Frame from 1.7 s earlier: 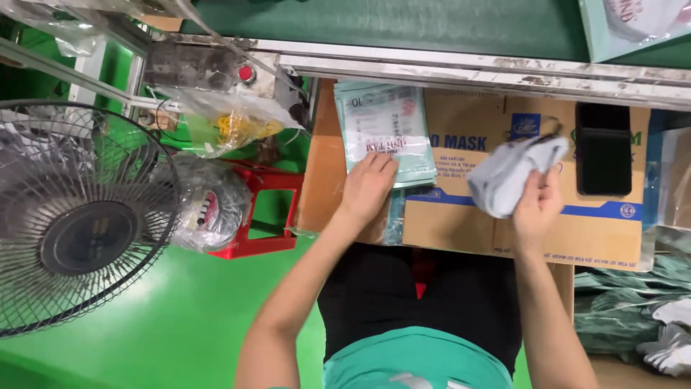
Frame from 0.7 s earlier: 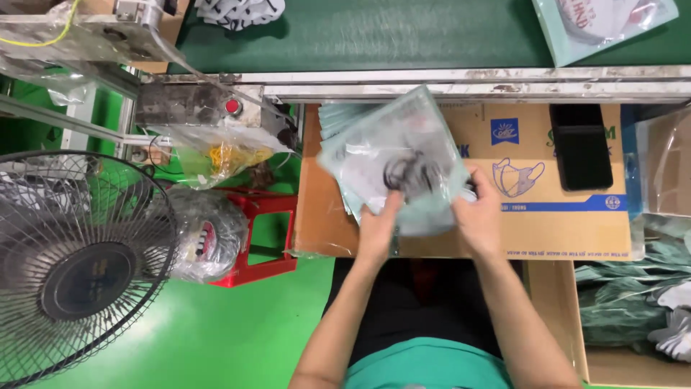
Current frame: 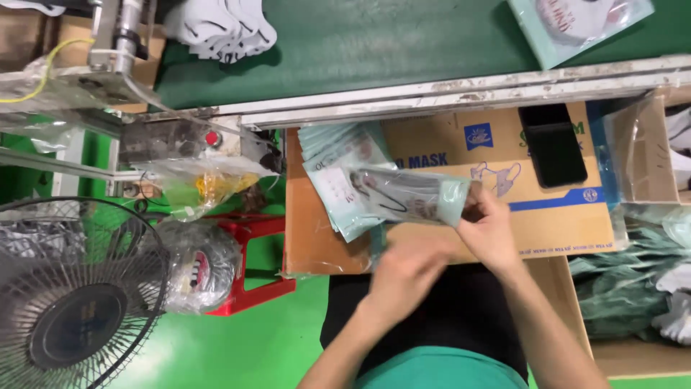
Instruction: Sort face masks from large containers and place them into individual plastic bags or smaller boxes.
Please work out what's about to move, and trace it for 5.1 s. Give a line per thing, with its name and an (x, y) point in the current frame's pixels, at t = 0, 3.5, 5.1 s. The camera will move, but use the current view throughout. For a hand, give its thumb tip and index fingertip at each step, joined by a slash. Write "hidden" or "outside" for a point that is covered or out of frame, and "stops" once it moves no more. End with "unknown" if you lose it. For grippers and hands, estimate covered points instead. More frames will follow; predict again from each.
left hand: (446, 265)/(446, 250) (524, 290)/(535, 282) unknown
right hand: (445, 211)/(447, 199) (492, 216)/(489, 209) (491, 209)/(488, 202)

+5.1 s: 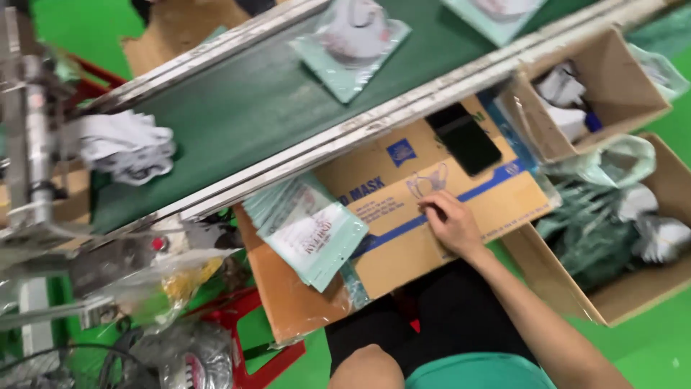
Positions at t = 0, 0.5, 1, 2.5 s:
stack of grey face masks: (127, 146) (127, 146) (121, 130) (368, 224)
right hand: (428, 209)/(423, 204) (391, 196)/(383, 193) (202, 138)/(150, 132) (418, 208)/(408, 193)

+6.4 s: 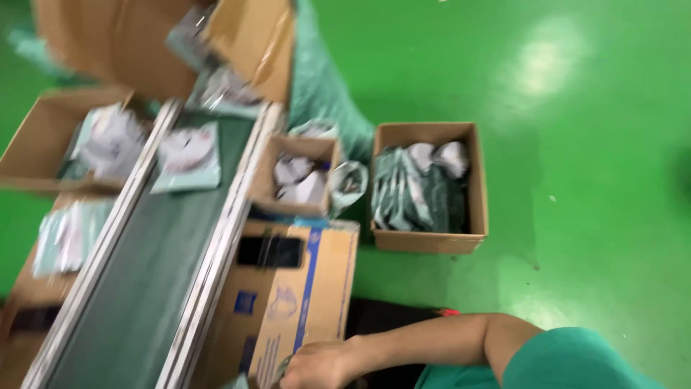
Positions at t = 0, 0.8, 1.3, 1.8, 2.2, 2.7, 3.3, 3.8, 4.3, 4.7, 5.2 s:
mint-green plastic mask bag: (240, 383) outside outside hidden hidden hidden hidden hidden hidden hidden hidden
right hand: outside/(308, 384) (267, 363)/(264, 364) (280, 376)/(276, 376) (279, 308)/(283, 301) outside outside outside outside outside outside outside

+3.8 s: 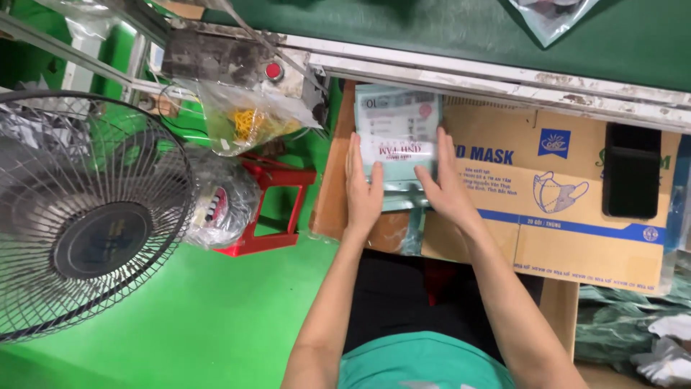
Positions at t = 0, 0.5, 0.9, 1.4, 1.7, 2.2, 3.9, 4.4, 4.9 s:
stack of grey face masks: hidden outside outside (397, 101) (528, 200) (531, 208) (468, 182) (468, 126) (439, 127)
mint-green plastic mask bag: (397, 138) (400, 143) (420, 160) (420, 160) (420, 160) (420, 160) (516, 147) (504, 139) (472, 139)
left hand: (373, 165)/(352, 138) (376, 167)/(355, 140) (371, 186)/(346, 157) (415, 141)/(402, 90) (507, 224)/(507, 162) (517, 237)/(515, 165) unknown
right hand: (423, 166)/(445, 132) (432, 162)/(444, 128) outside (441, 112)/(420, 85) (527, 226)/(567, 166) (508, 228)/(585, 173) (509, 191)/(524, 182) (490, 192)/(491, 176) (510, 233)/(518, 227)

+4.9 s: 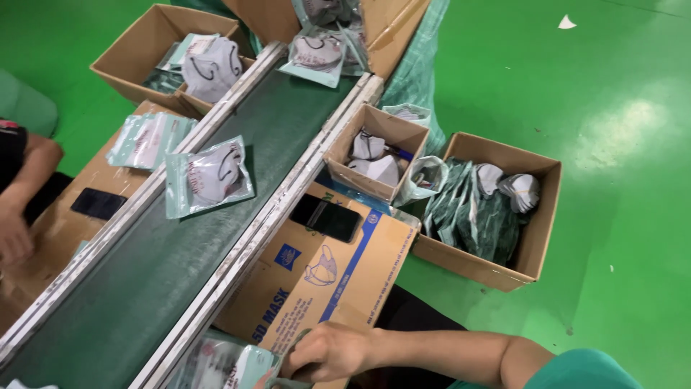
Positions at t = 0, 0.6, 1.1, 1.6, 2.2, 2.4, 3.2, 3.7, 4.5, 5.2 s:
stack of grey face masks: (221, 370) (318, 372) hidden hidden hidden hidden hidden hidden hidden hidden
mint-green plastic mask bag: (227, 365) outside outside hidden hidden hidden hidden hidden hidden hidden
stack of grey face masks: hidden outside outside outside outside outside (243, 383) outside outside outside
mint-green plastic mask bag: hidden outside outside outside outside outside outside outside (238, 374) (285, 351)
left hand: (270, 373)/(263, 367) outside outside outside outside (235, 387)/outside (313, 326)/(262, 321) outside outside/(260, 387) (323, 380)/(310, 368)
right hand: (300, 379)/(295, 371) (310, 293)/(306, 291) unknown

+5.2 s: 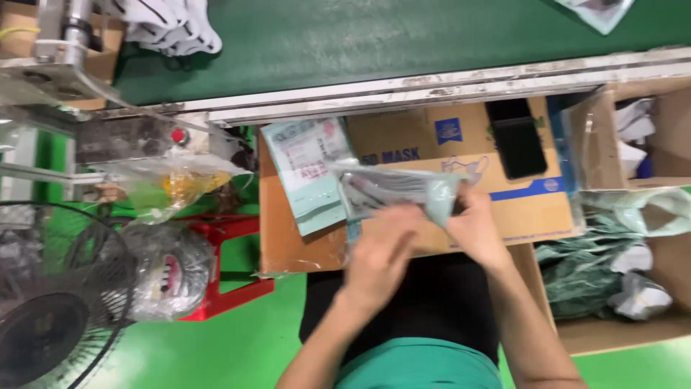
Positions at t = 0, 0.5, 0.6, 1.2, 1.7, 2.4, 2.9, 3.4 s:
stack of grey face masks: (394, 191) (405, 232) (406, 232) (390, 225) hidden hidden hidden hidden
mint-green plastic mask bag: (397, 192) (393, 221) (393, 222) (378, 214) hidden hidden hidden hidden
pile of empty mint-green mask bags: (309, 173) (309, 173) (309, 173) (309, 173) (309, 173) (311, 173) (343, 173) (329, 168)
left hand: (421, 246)/(421, 229) (358, 209)/(351, 195) (351, 211)/(347, 199) (345, 213)/(344, 210) (345, 210)/(335, 189) (299, 223)/(278, 205) (357, 228)/(343, 205) (358, 208)/(349, 179)
right hand: (428, 205)/(429, 191) (443, 187)/(443, 180) (438, 187)/(435, 184) (416, 219)/(412, 201) (521, 104)/(518, 108) (356, 192)/(354, 175) (458, 242)/(461, 224) (508, 144)/(506, 128)

